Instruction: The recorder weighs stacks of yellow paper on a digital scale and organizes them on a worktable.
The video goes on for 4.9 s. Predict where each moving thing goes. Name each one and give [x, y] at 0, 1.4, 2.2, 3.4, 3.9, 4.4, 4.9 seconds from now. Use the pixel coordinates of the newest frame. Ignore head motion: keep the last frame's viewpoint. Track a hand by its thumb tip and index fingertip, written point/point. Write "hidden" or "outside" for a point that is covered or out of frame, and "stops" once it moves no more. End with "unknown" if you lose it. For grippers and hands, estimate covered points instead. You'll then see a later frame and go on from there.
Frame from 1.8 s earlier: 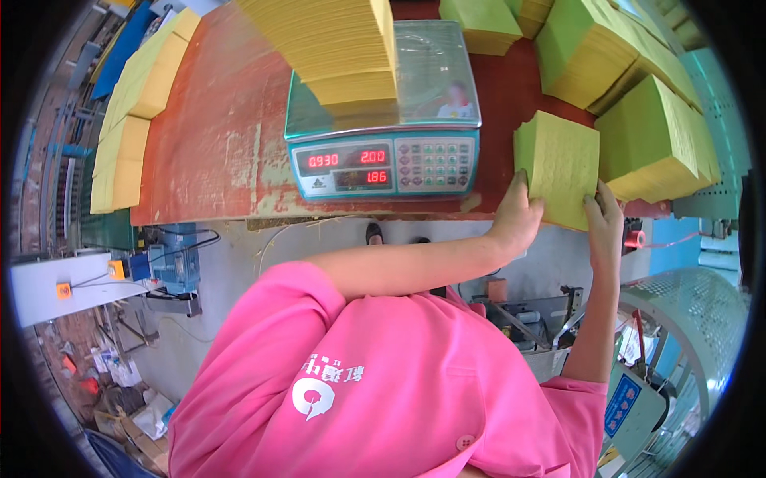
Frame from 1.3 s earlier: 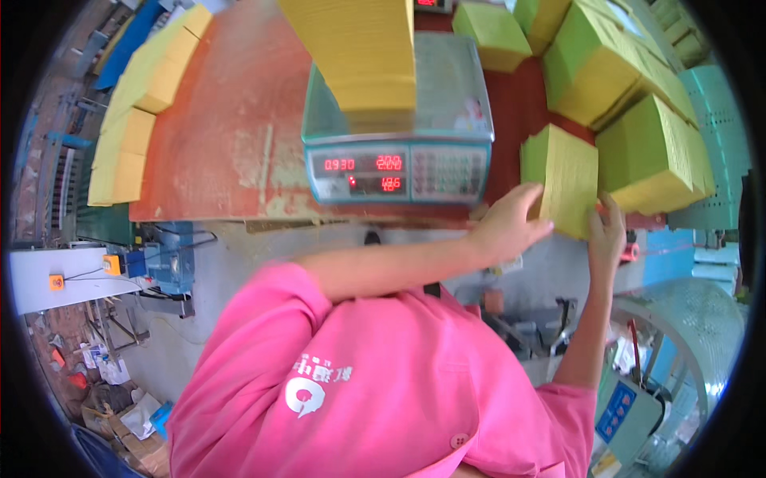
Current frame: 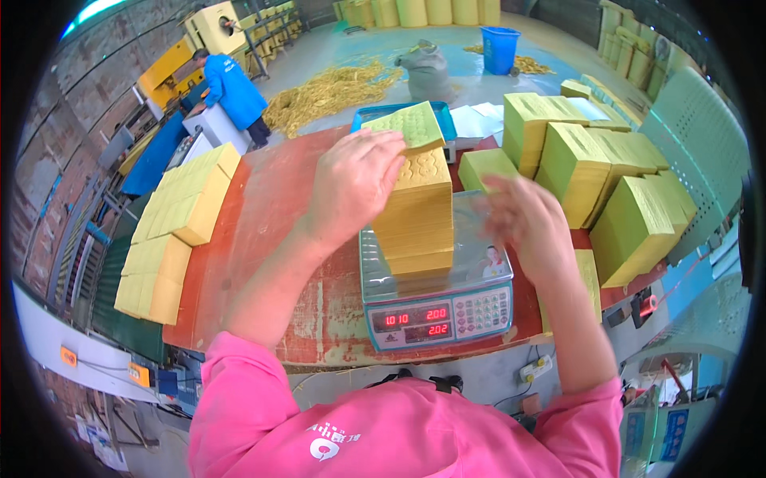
tall yellow paper stack: [414, 209] [414, 209] [414, 209] [429, 220] [352, 228] [271, 243] [261, 245]
loose yellow paper pile: [584, 287] [564, 288] stops
teal digital scale with steel pan: [437, 281] [437, 281] [437, 281] [438, 290] [400, 289] [346, 289] [337, 293]
thin bunch of yellow sheets: [405, 129] [573, 281] hidden hidden hidden hidden hidden
left hand: [401, 162]/[403, 146] [565, 310]/[548, 281] [298, 169]/[327, 182] [363, 229]/[374, 232] [340, 235]/[361, 239] [253, 249]/[277, 244] [201, 257]/[218, 252]
right hand: [512, 181]/[486, 187] [599, 294]/[601, 274] [496, 216]/[484, 204] [507, 250]/[498, 243] [453, 266]/[457, 253] [373, 266]/[388, 252] [572, 254]/[591, 234]

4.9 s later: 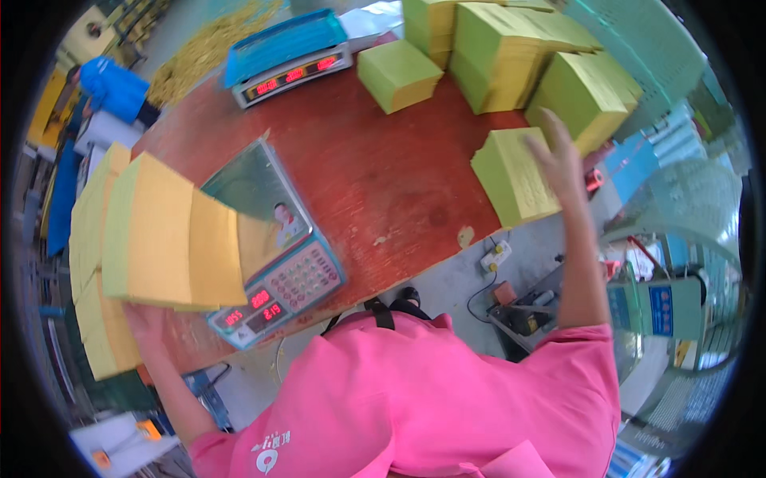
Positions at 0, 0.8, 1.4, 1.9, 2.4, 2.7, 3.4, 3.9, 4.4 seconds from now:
tall yellow paper stack: [174, 237] [194, 221] [188, 238] [187, 244] [317, 160] [473, 141] [528, 116] [534, 106] [546, 115]
loose yellow paper pile: [515, 177] [358, 211] [362, 225] stops
teal digital scale with steel pan: [269, 251] [241, 229] stops
left hand: [125, 284]/[139, 268] [126, 204]/[149, 206] [123, 225]/[153, 223] [123, 231]/[149, 224] [187, 141]/[215, 124] [455, 100]/[465, 116] [534, 89]/[527, 101] [545, 82]/[535, 97] [308, 194]/[320, 176]
right hand: [523, 142]/[540, 118] [383, 202]/[386, 167] [225, 215]/[224, 205] [246, 295]/[240, 295] [435, 210]/[415, 188] [528, 175]/[507, 173] [533, 186]/[548, 171] [535, 177]/[544, 165] [444, 209]/[433, 205]

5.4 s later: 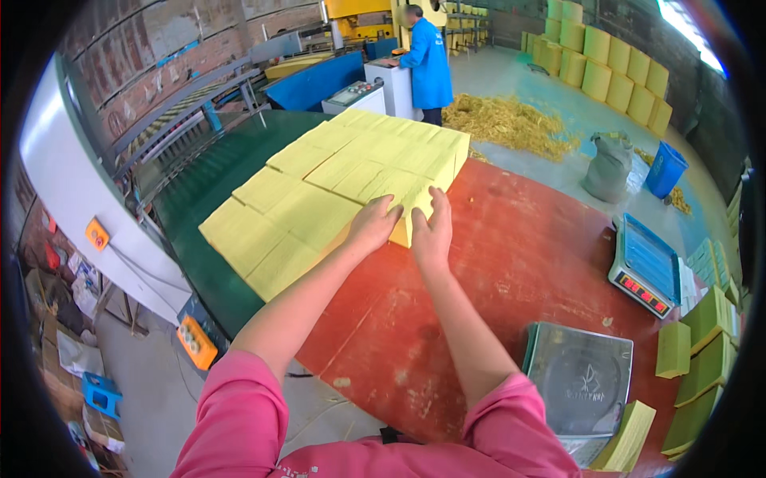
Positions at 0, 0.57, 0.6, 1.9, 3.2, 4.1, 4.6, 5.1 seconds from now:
yellow paper block: [426, 191] [425, 169] [425, 170] [467, 354] [592, 368] [596, 378] stops
yellow paper block: [405, 217] [406, 209] [406, 209] [400, 401] [483, 352] [385, 409] [352, 421] [636, 361]
left hand: [400, 208]/[388, 196] [421, 212]/[402, 184] [420, 212]/[401, 185] [397, 427]/[402, 383] [485, 364]/[470, 315] [337, 406]/[352, 394] [322, 405]/[342, 398] [648, 349]/[643, 305]
right hand: [419, 209]/[436, 189] [417, 158]/[429, 149] [416, 161]/[427, 152] [402, 426]/[389, 414] [589, 409]/[614, 373] [406, 413]/[417, 394] [395, 427]/[412, 403] [665, 357]/[648, 346]

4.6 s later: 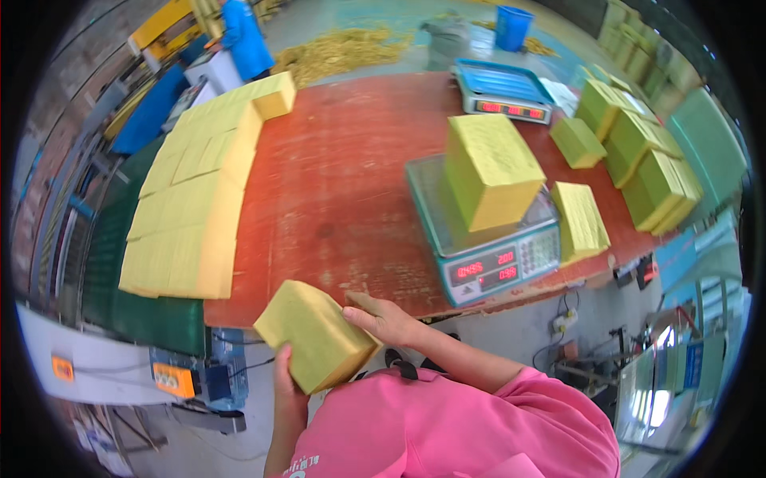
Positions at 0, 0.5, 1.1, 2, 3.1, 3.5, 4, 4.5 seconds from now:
yellow paper block: [491, 173] [491, 173] [491, 173] [483, 189] [489, 195] stops
yellow paper block: [315, 337] [517, 127] [532, 123] [502, 115] [526, 120] stops
left hand: [287, 343]/[303, 330] [465, 87]/[455, 75] [493, 78]/[481, 95] [457, 137]/[462, 134] [354, 245]/[366, 239] [404, 140]/[415, 133] [504, 114]/[502, 85] [498, 103]/[495, 82]
right hand: [349, 317]/[356, 294] [536, 116]/[514, 119] [527, 126]/[513, 137] [517, 134]/[490, 134] [577, 289]/[566, 277] [570, 298]/[560, 286] [551, 304]/[543, 295] [545, 301]/[536, 293]

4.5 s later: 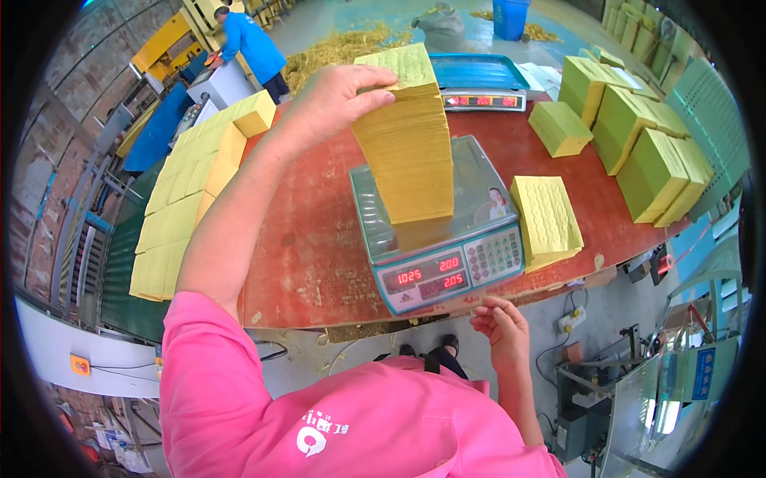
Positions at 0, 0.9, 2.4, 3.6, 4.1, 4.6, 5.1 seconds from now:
thin bunch of yellow sheets: [397, 69] [471, 162] [553, 211] hidden hidden hidden hidden
thin bunch of yellow sheets: hidden hidden hidden [398, 78] [490, 167] [562, 208] [556, 212]
left hand: [389, 101]/[392, 78] [421, 238]/[433, 202] [550, 252]/[532, 237] [387, 105]/[389, 97] [508, 229]/[512, 222] [479, 302]/[475, 280] [455, 325]/[450, 311]
right hand: [498, 309]/[487, 301] [503, 193]/[495, 164] [576, 222]/[577, 197] [561, 243]/[556, 225] [549, 175]/[521, 160] [582, 203]/[571, 183] [583, 207]/[578, 181]

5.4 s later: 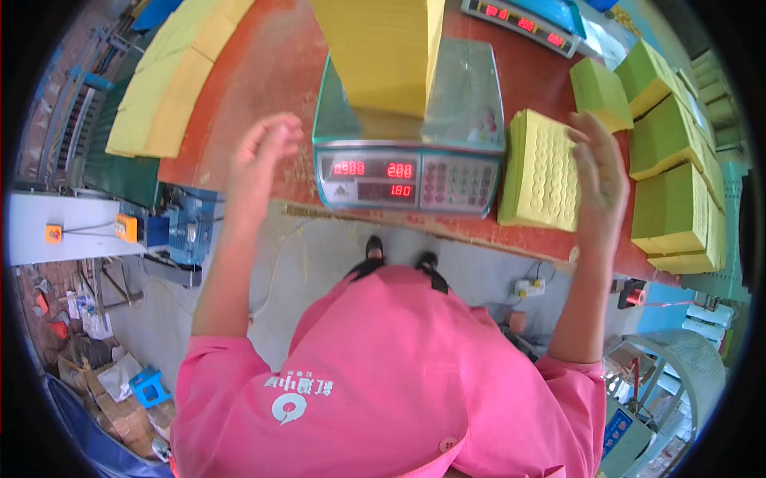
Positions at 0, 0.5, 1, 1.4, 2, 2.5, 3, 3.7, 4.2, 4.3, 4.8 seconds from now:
yellow paper block: [385, 84] [364, 96] [375, 122] [381, 142] [586, 225] [599, 247] [595, 248] [592, 196] [590, 105] [589, 97] [594, 91]
yellow paper block: [378, 26] [364, 1] [342, 30] [358, 54] [660, 184] [645, 195] [651, 207] [636, 140] [632, 65] [630, 57] [628, 50]
short yellow paper stack: [601, 94] [601, 94] [601, 94] [601, 94] [601, 94] [601, 94] [590, 101] [515, 65] [514, 59] stops
left hand: [280, 126]/[293, 118] outside outside/[340, 23] [288, 23]/[314, 25] [651, 151]/[633, 167] [659, 165]/[633, 164] [607, 114]/[602, 104] [543, 80]/[551, 62] [620, 77]/[603, 70] [615, 68]/[601, 66] [606, 67]/[594, 63]
right hand: [580, 145]/[584, 115] [434, 17]/[414, 26] [411, 161]/[411, 155] [416, 151]/[398, 152] [624, 231]/[612, 218] [621, 261]/[622, 247] [601, 264]/[624, 254] [601, 205]/[620, 190] [589, 118]/[609, 112] [589, 109]/[609, 106] [604, 112]/[614, 116]

